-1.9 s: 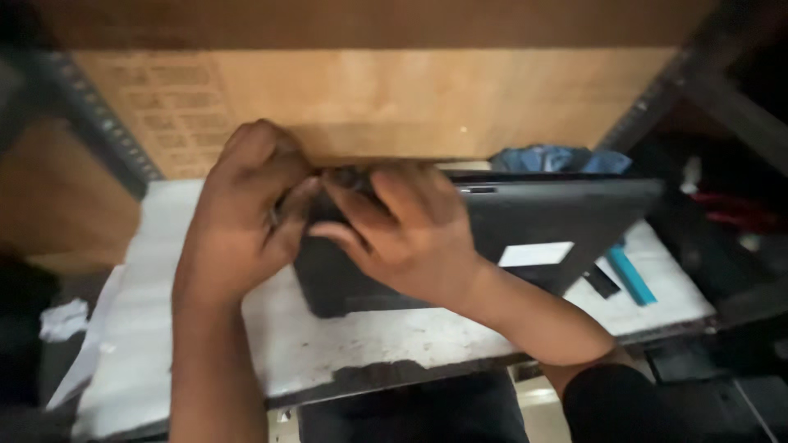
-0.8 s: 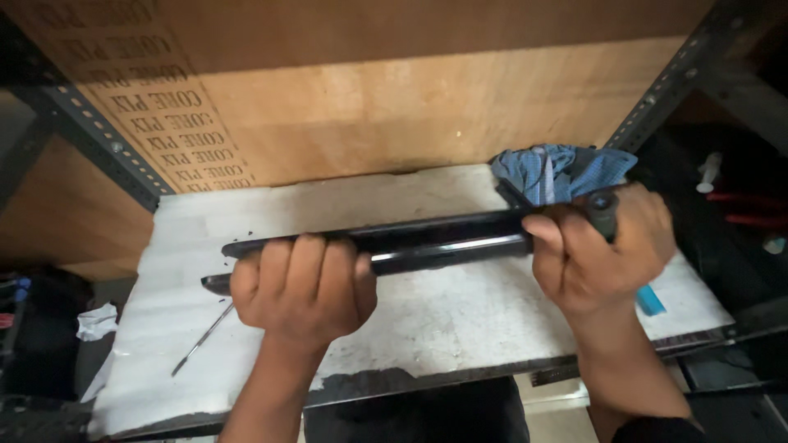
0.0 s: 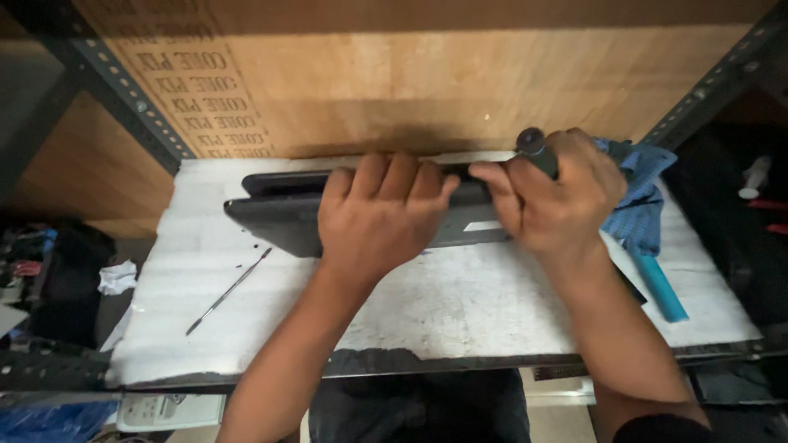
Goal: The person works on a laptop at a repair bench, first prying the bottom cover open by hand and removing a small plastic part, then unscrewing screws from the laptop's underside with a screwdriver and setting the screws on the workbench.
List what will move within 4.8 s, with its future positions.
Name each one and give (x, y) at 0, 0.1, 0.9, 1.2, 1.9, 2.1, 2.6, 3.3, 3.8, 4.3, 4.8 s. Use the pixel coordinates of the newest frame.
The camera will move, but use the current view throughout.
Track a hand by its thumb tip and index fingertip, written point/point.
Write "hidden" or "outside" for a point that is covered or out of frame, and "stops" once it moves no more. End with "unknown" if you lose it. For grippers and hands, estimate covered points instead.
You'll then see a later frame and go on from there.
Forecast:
black laptop: (412, 215) (412, 212) (416, 158) (416, 160) (422, 160) (418, 154) (428, 160) (404, 180) (433, 208) (405, 189) (401, 191)
small black screwdriver: (538, 153) (545, 138) (566, 151) (564, 154) (469, 231) (441, 252) (455, 264) stops
thin metal pry tool: (229, 292) (229, 292) (229, 292) (229, 292) (229, 292) (229, 292) (187, 329) (393, 236) (596, 144) (602, 162) (594, 155)
left hand: (447, 177)/(415, 184) (435, 169)/(404, 174) (258, 155)/(277, 165) (263, 154)/(278, 167) (274, 161)/(285, 168) (270, 170)/(273, 154) (267, 174)/(282, 178) (281, 187)/(246, 149) (460, 196)/(426, 168) (515, 178)/(499, 138) (515, 181)/(499, 144)
right hand: (474, 165)/(513, 166) (490, 148)/(525, 157) (564, 133)/(546, 163) (543, 139)/(537, 153) (518, 222)/(512, 218) (458, 282)/(451, 269) (211, 313)/(202, 307) (433, 179)/(439, 175) (600, 146)/(597, 144) (612, 170)/(603, 162) (611, 172)/(603, 153)

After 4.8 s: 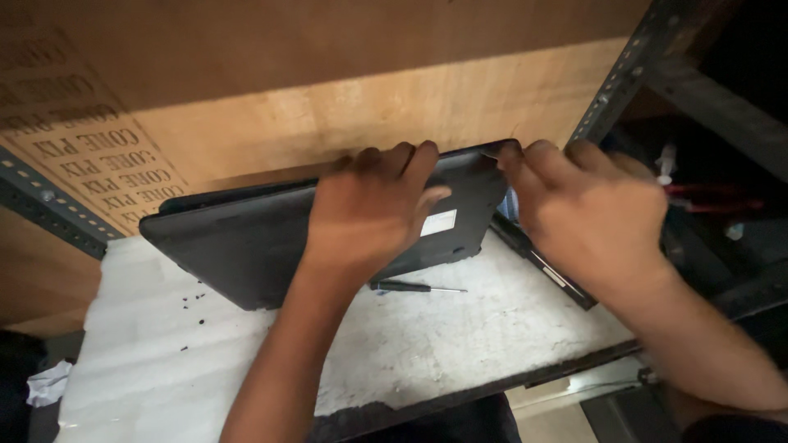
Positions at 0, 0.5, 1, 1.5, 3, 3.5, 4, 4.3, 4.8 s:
black laptop: (332, 228) (330, 230) (328, 232) (330, 232) (330, 222) (323, 222) (334, 220) (357, 221) (409, 222)
thin metal pry tool: (502, 160) (553, 198) (559, 200) (565, 201) (518, 152) hidden hidden hidden (526, 233)
left hand: (443, 196)/(419, 163) (442, 195)/(417, 162) (444, 194)/(415, 167) (442, 196)/(418, 167) (447, 194)/(418, 166) (442, 195)/(421, 161) (448, 204)/(428, 164) (436, 204)/(411, 159) (328, 193)/(282, 156)
right hand: (526, 173)/(514, 156) (504, 158)/(503, 144) (531, 141)/(514, 132) (518, 160)/(515, 150) (545, 173)/(521, 142) (555, 183)/(532, 153) (549, 145)/(547, 128) (536, 164)/(513, 148) (459, 193)/(486, 176)

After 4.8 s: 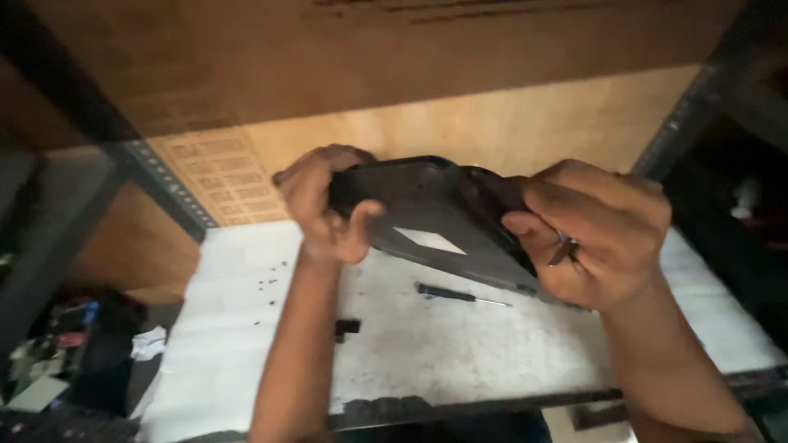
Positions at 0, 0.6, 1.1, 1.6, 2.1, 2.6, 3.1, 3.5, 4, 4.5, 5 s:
black laptop: (456, 228) (362, 202) (342, 204) (375, 201) (406, 201) (397, 192) (374, 198) (352, 191) (346, 190) (328, 186) (332, 192)
thin metal pry tool: (564, 249) (490, 228) (432, 212) (540, 153) (611, 132) (523, 158) (423, 188) (404, 173) (419, 167) (401, 168) (389, 193)
left hand: (391, 198)/(357, 168) (322, 174)/(244, 144) (267, 173)/(217, 142) (291, 182)/(234, 145) (365, 198)/(285, 165) (423, 196)/(276, 141) (372, 196)/(261, 127) (370, 181)/(252, 121) (314, 175)/(210, 117) (279, 165)/(168, 110) (306, 185)/(201, 119)
right hand: (499, 205)/(525, 193) (410, 190)/(423, 137) (438, 194)/(430, 188) (546, 156)/(532, 144) (635, 130)/(607, 135) (536, 151)/(523, 134) (454, 190)/(443, 183) (423, 168)/(418, 166) (452, 183)/(418, 157) (435, 177)/(403, 164) (433, 203)/(402, 189)

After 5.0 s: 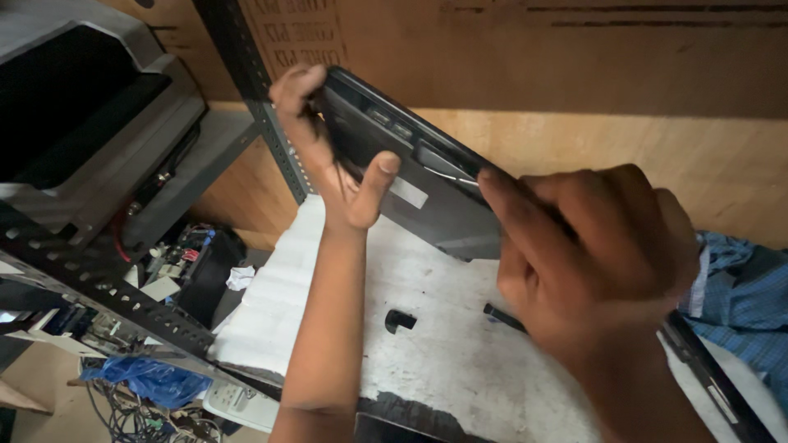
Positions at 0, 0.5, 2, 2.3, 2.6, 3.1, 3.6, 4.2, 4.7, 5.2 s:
black laptop: (419, 175) (451, 186) (587, 165) (606, 195) (566, 202) (483, 228) (491, 215) (491, 217) (491, 213) (476, 213)
thin metal pry tool: (474, 183) (512, 198) outside outside outside (669, 170) (659, 160) (601, 138) (685, 155) (671, 197)
left hand: (394, 161)/(320, 81) (431, 179)/(355, 89) (473, 175)/(447, 143) (497, 184)/(470, 159) (456, 175)/(440, 144) (394, 180)/(393, 158) (417, 165)/(395, 129) (398, 172)/(377, 176) (386, 202)/(386, 202) (387, 217)/(378, 221)
right hand: (521, 207)/(489, 181) (546, 207)/(541, 192) (776, 144)/outside outside (755, 214)/(761, 208) (650, 203)/(637, 172) (628, 186)/(656, 165) (617, 146)/(614, 142) (693, 172)/(682, 185) (682, 206)/(683, 218)

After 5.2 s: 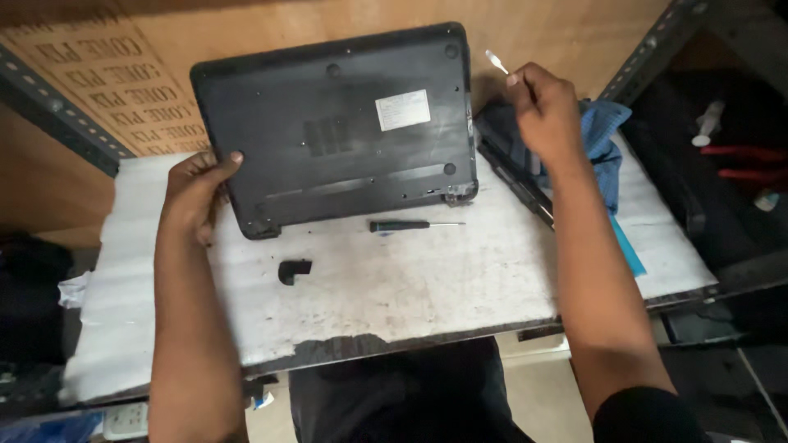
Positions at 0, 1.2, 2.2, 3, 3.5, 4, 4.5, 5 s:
black laptop: (339, 129) (357, 123) (359, 124) (350, 129) (345, 130) (349, 125) (355, 128) (356, 127)
small black screwdriver: (415, 225) (415, 225) (415, 225) (415, 225) (415, 225) (415, 225) (399, 232) (384, 238)
thin metal pry tool: (505, 70) (311, 210) (313, 210) (506, 60) (424, 115) (408, 137) (372, 238) (365, 237)
left hand: (239, 159)/(229, 167) (188, 134)/(237, 151) (284, 178)/(238, 176) (247, 158)/(242, 158) (247, 159)/(244, 165) (245, 159)/(244, 161) (218, 154)/(216, 157) (231, 167)/(213, 174)
right hand: (514, 77)/(516, 89) (337, 214)/(312, 195) (337, 214)/(315, 197) (476, 74)/(488, 70) (425, 118)/(426, 114) (407, 139)/(416, 134) (387, 247)/(383, 227) (398, 244)/(376, 222)

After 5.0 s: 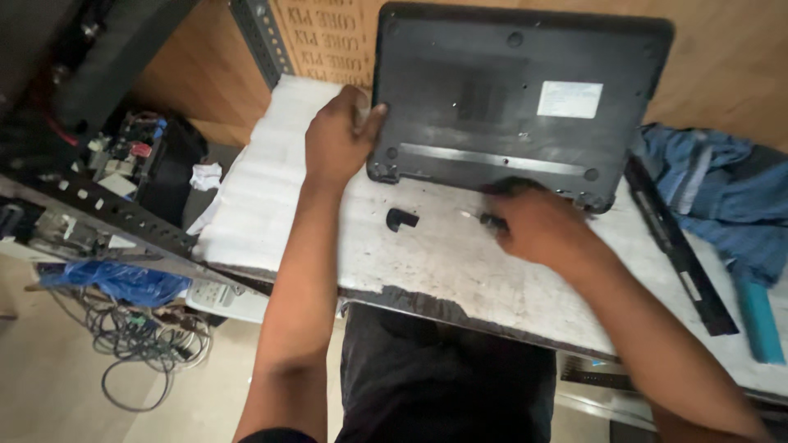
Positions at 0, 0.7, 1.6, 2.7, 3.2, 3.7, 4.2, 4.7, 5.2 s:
black laptop: (511, 105) (494, 105) (507, 103) (503, 101) (500, 107) (511, 187) (493, 190) stops
small black screwdriver: (495, 223) (618, 140) hidden hidden hidden hidden hidden hidden hidden
thin metal pry tool: (474, 215) (631, 133) (711, 220) (711, 220) (711, 220) (711, 220) (711, 220) hidden hidden
long black laptop battery: (678, 246) (678, 246) (678, 246) (678, 246) hidden hidden hidden (663, 222) (637, 174)
left hand: (382, 108)/(362, 109) (375, 107)/(380, 111) (369, 95)/(362, 83) (395, 103)/(371, 74) (373, 97)/(369, 67) (393, 127)/(393, 122) (390, 143)/(383, 144) (373, 127)/(365, 121) (372, 118)/(361, 113)
right hand: (504, 234)/(489, 205) (629, 176)/(626, 148) (434, 236)/(424, 213) (615, 123)/(657, 85) (622, 133)/(645, 104) (628, 168)/(633, 178) (598, 174)/(611, 177) (636, 214)/(667, 187) (632, 188)/(647, 154)

